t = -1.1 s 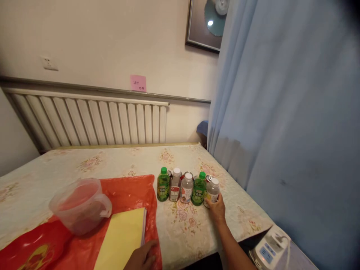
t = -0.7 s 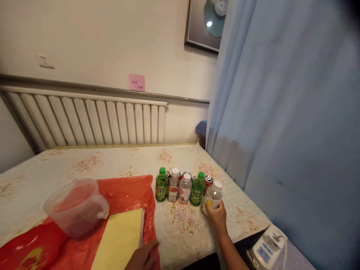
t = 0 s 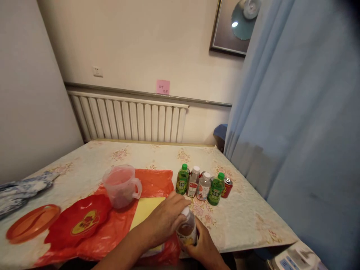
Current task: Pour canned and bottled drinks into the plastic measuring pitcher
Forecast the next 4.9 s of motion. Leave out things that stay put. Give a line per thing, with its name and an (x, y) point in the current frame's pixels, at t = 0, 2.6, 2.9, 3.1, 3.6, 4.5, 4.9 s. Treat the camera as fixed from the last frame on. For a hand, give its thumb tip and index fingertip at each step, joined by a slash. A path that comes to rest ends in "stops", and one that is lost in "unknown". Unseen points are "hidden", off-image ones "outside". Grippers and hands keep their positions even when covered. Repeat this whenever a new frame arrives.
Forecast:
clear bottle with yellow and white label: (187, 229) (132, 164) (130, 165) (133, 166) (149, 195) (157, 215) (158, 215)
white bottle cap: (184, 212) hidden (122, 242) (117, 239) (115, 206) (137, 212) (137, 211)
right hand: (184, 242)/(184, 215) (133, 161)/(128, 158) (130, 160)/(126, 159) (136, 163)/(130, 160) (154, 200)/(148, 189) (161, 223)/(157, 209) (163, 224)/(159, 208)

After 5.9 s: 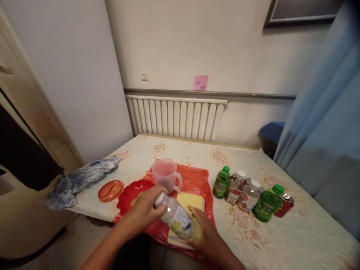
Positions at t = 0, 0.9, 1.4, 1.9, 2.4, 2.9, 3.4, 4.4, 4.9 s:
clear bottle with yellow and white label: (176, 218) (149, 170) stops
green tea bottle: (268, 204) (268, 204) (268, 204) (268, 204) (269, 202) (234, 220) (214, 216) (187, 159) (182, 155)
white bottle cap: (160, 200) (149, 161) stops
green bottle cap: (278, 189) (278, 189) (278, 189) (278, 189) (280, 187) (232, 204) (200, 205) (165, 220) (166, 222)
left hand: (164, 205)/(169, 195) (151, 162)/(150, 159) (149, 162)/(147, 152) (160, 180)/(157, 173) (190, 210)/(189, 205) (218, 216)/(223, 196) (200, 208)/(202, 199) (169, 226)/(174, 216) (170, 228)/(171, 215)

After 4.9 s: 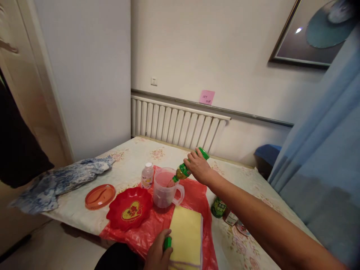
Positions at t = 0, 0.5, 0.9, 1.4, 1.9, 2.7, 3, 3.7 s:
green tea bottle: (190, 167) (188, 165) (188, 165) (188, 173) (199, 215) (208, 235) (210, 238) (213, 236)
green bottle cap: (168, 243) (170, 244) (170, 244) (168, 233) (177, 213) (194, 227) (195, 226) (201, 214)
left hand: (168, 249)/(170, 233) (171, 250)/(173, 238) (172, 250)/(173, 238) (169, 238)/(171, 228) (176, 218)/(176, 208) (187, 230)/(192, 222) (186, 231)/(193, 223) (192, 228)/(195, 207)
right hand: (188, 167)/(186, 162) (185, 164)/(184, 162) (185, 166)/(183, 162) (195, 176)/(189, 169) (205, 223)/(199, 212) (209, 246)/(203, 230) (211, 248)/(206, 234) (214, 249)/(205, 224)

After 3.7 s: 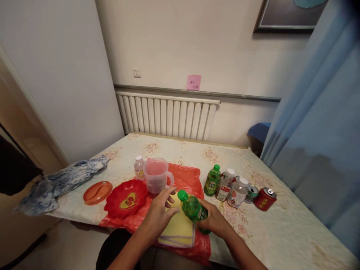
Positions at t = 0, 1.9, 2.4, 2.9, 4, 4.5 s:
green tea bottle: (195, 211) (147, 159) stops
clear bottle with pink and white label: (238, 193) (238, 193) (238, 193) (238, 191) (193, 210) (178, 191)
green bottle cap: (182, 195) (147, 150) stops
white bottle cap: (244, 181) (244, 181) (244, 181) (244, 180) (186, 195) (160, 186)
right hand: (198, 222)/(190, 203) (149, 165)/(152, 158) (201, 192)/(204, 187) (229, 193)/(238, 192) (193, 220)/(193, 200) (187, 199)/(180, 183)

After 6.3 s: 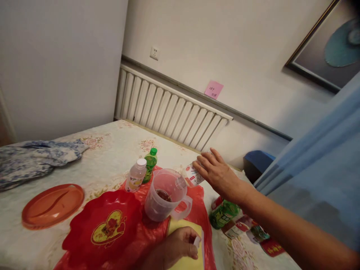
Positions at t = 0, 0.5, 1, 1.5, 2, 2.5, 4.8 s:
clear bottle with pink and white label: (193, 175) (200, 179) (219, 244) (216, 254) (214, 254) (214, 256) (163, 160)
white bottle cap: (198, 244) (197, 240) (196, 232) (196, 236) (195, 237) (196, 238) (165, 151)
right hand: (203, 170)/(193, 165) (211, 183)/(203, 170) (223, 253)/(221, 234) (217, 267)/(214, 245) (217, 269)/(213, 241) outside/(212, 243) (184, 191)/(187, 182)

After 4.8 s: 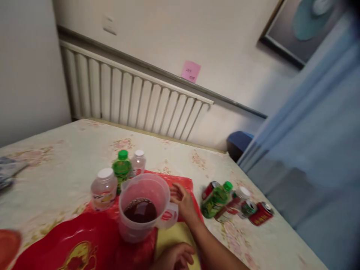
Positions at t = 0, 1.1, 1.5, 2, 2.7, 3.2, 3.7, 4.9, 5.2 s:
clear bottle with red label: (231, 207) (234, 206) (237, 215) (228, 223) (211, 261) (210, 262) (212, 262) (188, 179) (181, 177)
white bottle cap: (243, 193) (244, 192) (248, 199) (230, 206) (190, 256) (189, 256) (181, 254) (177, 250) (177, 248)
left hand: outside/(196, 257) outside/(199, 257) outside/(198, 256) (193, 259)/(196, 246) (190, 258)/(193, 248) (192, 263)/(194, 237) (188, 255)/(186, 245) (179, 263)/(186, 238) (179, 260)/(186, 236)
right hand: (169, 196)/(171, 184) (222, 208)/(230, 211) (226, 217)/(233, 219) (221, 230)/(227, 225) outside/(208, 249) outside/(207, 250) outside/(211, 256) (207, 176)/(192, 165) (199, 169)/(182, 164)

